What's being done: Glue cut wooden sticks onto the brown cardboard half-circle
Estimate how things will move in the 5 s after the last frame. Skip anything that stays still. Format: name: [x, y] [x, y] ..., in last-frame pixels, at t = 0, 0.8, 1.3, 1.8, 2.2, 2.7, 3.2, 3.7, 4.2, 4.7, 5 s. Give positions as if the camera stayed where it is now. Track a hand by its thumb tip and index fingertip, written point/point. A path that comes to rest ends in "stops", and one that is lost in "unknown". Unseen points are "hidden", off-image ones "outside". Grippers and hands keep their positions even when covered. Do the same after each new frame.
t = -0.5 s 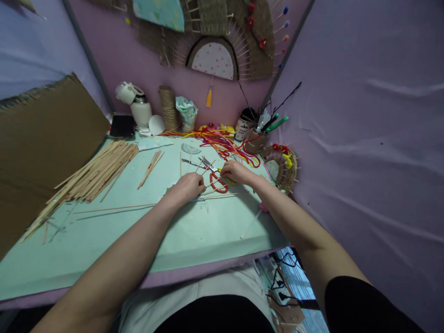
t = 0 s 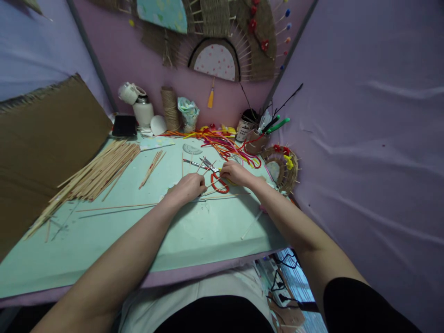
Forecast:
short cut wooden stick: [213, 183] [212, 184] [211, 185] [211, 185] [207, 189] stops
left hand: [204, 187]/[201, 191] [204, 187]/[203, 191] [204, 184]/[202, 189] [199, 183]/[198, 186] [194, 188]/[196, 190] [194, 190]/[195, 193] [195, 190]/[195, 192] [195, 190]/[196, 192] [195, 189]/[196, 192] [195, 176]/[196, 179] [198, 182]/[197, 183]
right hand: [221, 174]/[220, 178] [221, 174]/[219, 178] [235, 160]/[230, 159] [230, 169]/[227, 172] [212, 183]/[209, 186] [210, 183]/[207, 188] [210, 183]/[207, 188] [210, 183]/[207, 188] [215, 176]/[211, 177] [235, 168]/[232, 170] [221, 176]/[218, 178]

